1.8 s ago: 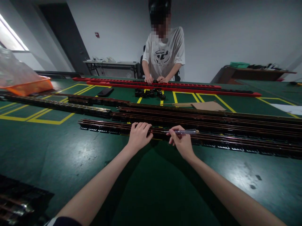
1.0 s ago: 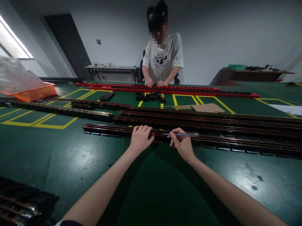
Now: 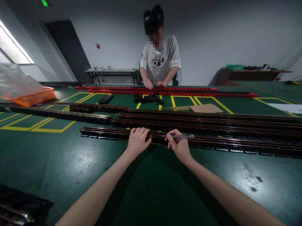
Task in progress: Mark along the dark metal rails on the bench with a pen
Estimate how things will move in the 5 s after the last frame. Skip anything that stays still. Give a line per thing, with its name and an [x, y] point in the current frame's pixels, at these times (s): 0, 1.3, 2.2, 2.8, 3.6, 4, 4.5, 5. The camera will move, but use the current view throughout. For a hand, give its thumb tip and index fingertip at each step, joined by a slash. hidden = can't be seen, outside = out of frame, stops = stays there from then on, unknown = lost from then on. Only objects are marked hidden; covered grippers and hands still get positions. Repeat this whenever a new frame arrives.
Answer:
long black rail with copper rods: [192, 142] [189, 141] [189, 141] [187, 141] [186, 141] [184, 141] stops

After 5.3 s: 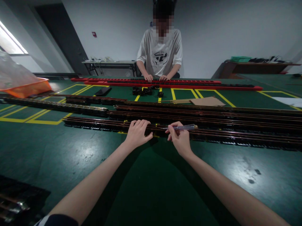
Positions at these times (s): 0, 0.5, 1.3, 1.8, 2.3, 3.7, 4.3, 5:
left hand: [151, 132]/[151, 124] [152, 132]/[151, 125] [150, 131]/[150, 124] [149, 130]/[152, 123] [146, 130]/[150, 124] [144, 129]/[149, 123] [143, 129]/[150, 123] [151, 130]/[149, 123]
right hand: [168, 125]/[169, 129] [168, 125]/[169, 129] [169, 125]/[170, 129] [169, 125]/[169, 129] [170, 124]/[170, 129] [170, 124]/[171, 129] [174, 124]/[174, 129] [173, 124]/[174, 129]

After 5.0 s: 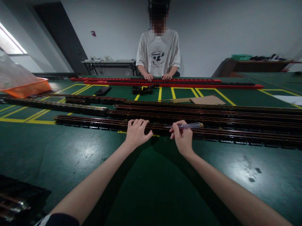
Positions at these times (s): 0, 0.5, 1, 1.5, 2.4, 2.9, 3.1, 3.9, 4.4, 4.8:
long black rail with copper rods: [177, 132] [175, 132] [173, 132] [173, 132] [170, 131] [170, 131] [169, 131] [163, 130] [161, 130] [160, 130]
left hand: [151, 130]/[149, 122] [148, 129]/[148, 122] [145, 128]/[148, 123] [145, 128]/[146, 124] [141, 127]/[150, 122] [152, 129]/[150, 122] [151, 128]/[150, 123] [144, 127]/[151, 122] stops

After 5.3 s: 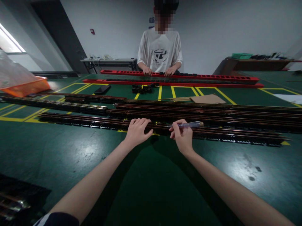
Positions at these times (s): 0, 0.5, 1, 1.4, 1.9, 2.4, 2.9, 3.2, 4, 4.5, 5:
long black rail with copper rods: [160, 129] [160, 129] [155, 128] [152, 127] [150, 128] [148, 127] [147, 127] [147, 127] [147, 127] [143, 126] [140, 126]
left hand: [152, 129]/[151, 122] [153, 129]/[150, 122] [148, 127]/[151, 121] [146, 127]/[151, 122] [144, 127]/[152, 121] [143, 127]/[151, 122] [143, 128]/[150, 122] [149, 129]/[151, 122] [151, 128]/[151, 122] [147, 127]/[151, 122] [145, 127]/[151, 122]

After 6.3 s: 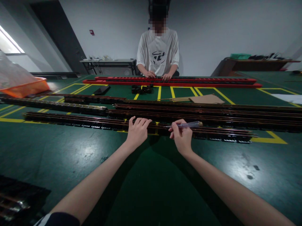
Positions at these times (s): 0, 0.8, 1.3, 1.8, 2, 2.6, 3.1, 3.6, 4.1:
long black rail with copper rods: [139, 126] [139, 126] [141, 127] [142, 129] [141, 129] [136, 127] [132, 127] [131, 126] [129, 126]
left hand: [144, 127]/[152, 122] [144, 127]/[150, 121] [144, 127]/[144, 122] [144, 129]/[145, 124] [145, 129]/[145, 125] [143, 127]/[147, 123] [140, 127]/[149, 123] stops

